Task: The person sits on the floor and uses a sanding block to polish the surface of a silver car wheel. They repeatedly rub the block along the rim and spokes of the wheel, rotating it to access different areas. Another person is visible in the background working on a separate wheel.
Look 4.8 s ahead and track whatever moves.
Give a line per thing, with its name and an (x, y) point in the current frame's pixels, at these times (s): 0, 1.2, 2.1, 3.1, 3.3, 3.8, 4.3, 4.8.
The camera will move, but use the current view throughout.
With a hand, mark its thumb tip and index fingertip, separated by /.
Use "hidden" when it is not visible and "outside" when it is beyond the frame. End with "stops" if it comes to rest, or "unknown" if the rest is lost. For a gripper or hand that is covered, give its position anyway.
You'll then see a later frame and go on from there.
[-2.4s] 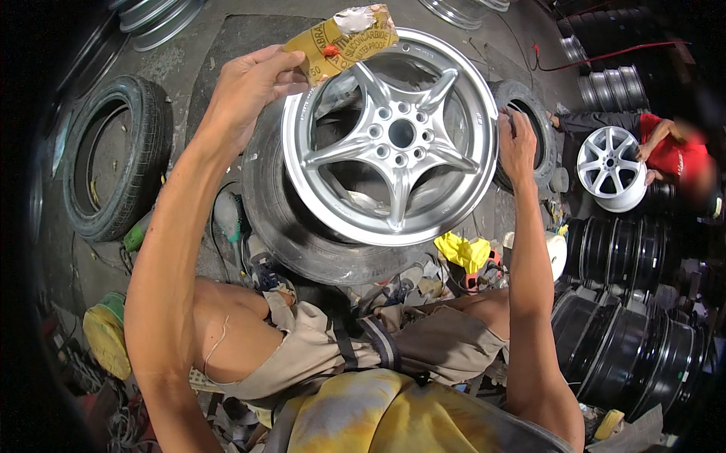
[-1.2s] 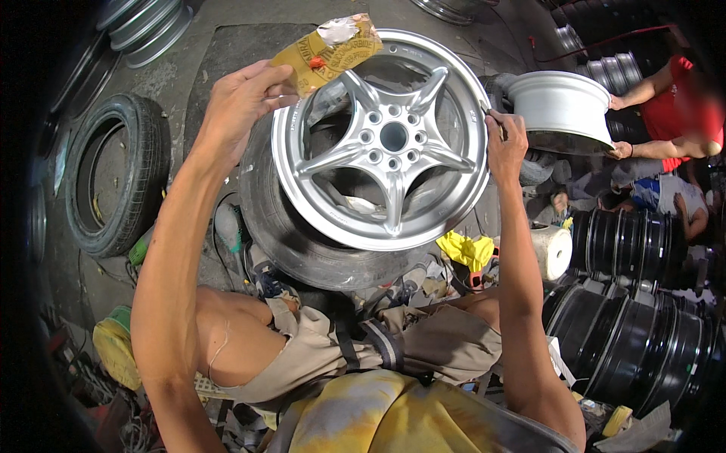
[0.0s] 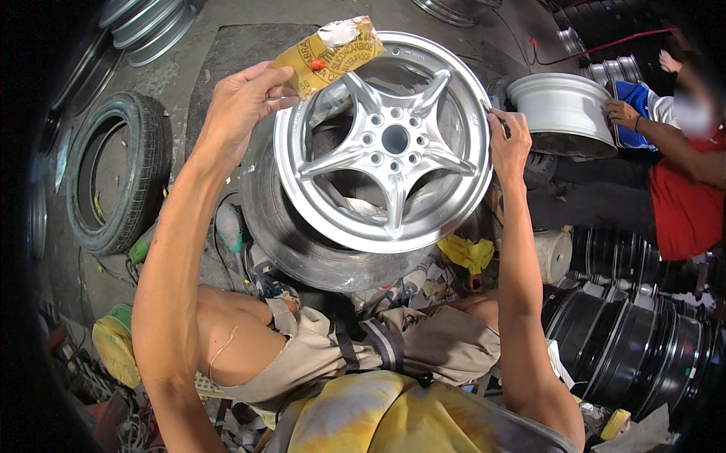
yellow sandpaper piece with putty: (329, 55) (209, 43) (221, 39) (406, 108) (406, 115) (360, 112) (417, 184) (419, 187)
small metal putty knife: (492, 113) (537, 175) (514, 220) (418, 181) (412, 179) (374, 285) (513, 238) (513, 213)
left hand: (291, 67)/(296, 75) (187, 76)/(195, 74) (196, 76)/(205, 75) (343, 122)/(356, 120) (345, 117)/(358, 114) (285, 124)/(299, 106) (361, 186)/(364, 176) (363, 189)/(368, 164)
right hand: (494, 116)/(496, 110) (534, 167)/(533, 163) (517, 223)/(515, 218) (414, 180)/(418, 169) (406, 179)/(406, 171) (354, 293)/(356, 280) (487, 224)/(473, 210) (456, 206)/(462, 194)

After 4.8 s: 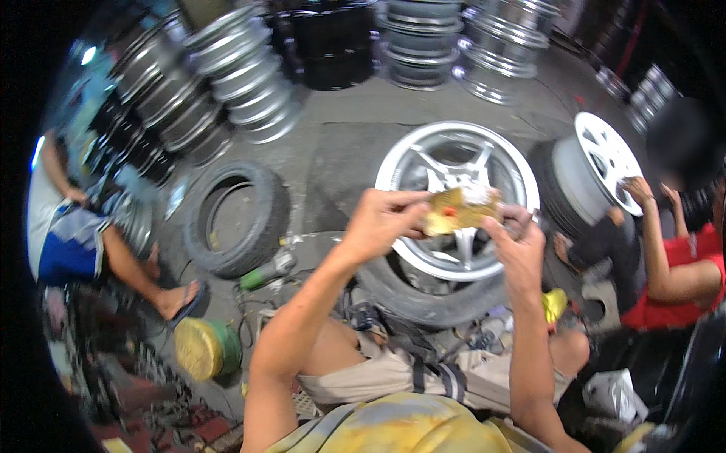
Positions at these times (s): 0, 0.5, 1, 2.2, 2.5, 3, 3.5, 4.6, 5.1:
yellow sandpaper piece with putty: (462, 210) (537, 232) (571, 254) (567, 265) (566, 264) (564, 263) (555, 220) (476, 222) (477, 209)
small metal putty knife: (533, 221) (579, 234) (594, 251) (592, 259) (590, 259) (588, 256) (595, 232) (529, 259) (493, 250)
left hand: (426, 206)/(431, 199) (225, 158)/(227, 137) (126, 126)/(127, 107) (142, 87)/(138, 76) (142, 84)/(138, 65) (147, 80)/(141, 68) (329, 102)/(334, 101) (451, 219)/(451, 217) (449, 208)/(453, 211)
right hand: (489, 221)/(495, 216) (559, 240)/(560, 233) (586, 257)/(595, 240) (583, 262)/(585, 262) (583, 262)/(585, 254) (581, 262)/(583, 257) (577, 229)/(579, 223) (532, 257)/(525, 256) (496, 249)/(494, 249)

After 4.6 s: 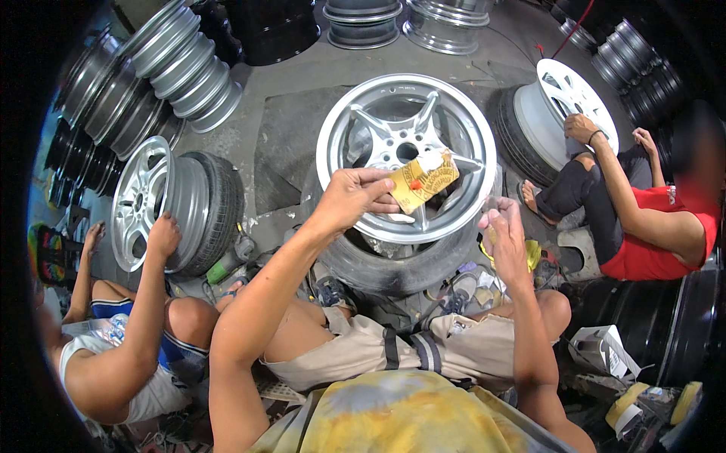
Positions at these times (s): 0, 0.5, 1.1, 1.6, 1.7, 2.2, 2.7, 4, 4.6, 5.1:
yellow sandpaper piece with putty: (423, 180) (422, 166) (378, 135) (324, 111) (332, 105) (467, 266) (448, 304) (403, 310) hidden hidden
small metal putty knife: (490, 215) (445, 210) (444, 270) (443, 298) (455, 295) (583, 280) (550, 269) hidden hidden hidden
left hand: (393, 180)/(396, 178) (388, 170)/(395, 171) (347, 143)/(352, 141) (297, 125)/(302, 124) (302, 122)/(306, 117) (461, 249)/(463, 245) (431, 303)/(431, 300) (386, 336)/(386, 331) (329, 354)/(335, 356) (378, 364)/(374, 364)
right hand: (493, 213)/(486, 212) (448, 210)/(447, 209) (420, 314)/(416, 315) (440, 290)/(439, 291) (455, 289)/(453, 289) (593, 272)/(589, 262) (549, 271)/(548, 264) (506, 319)/(506, 318) (441, 384)/(445, 376) (446, 356)/(453, 351)

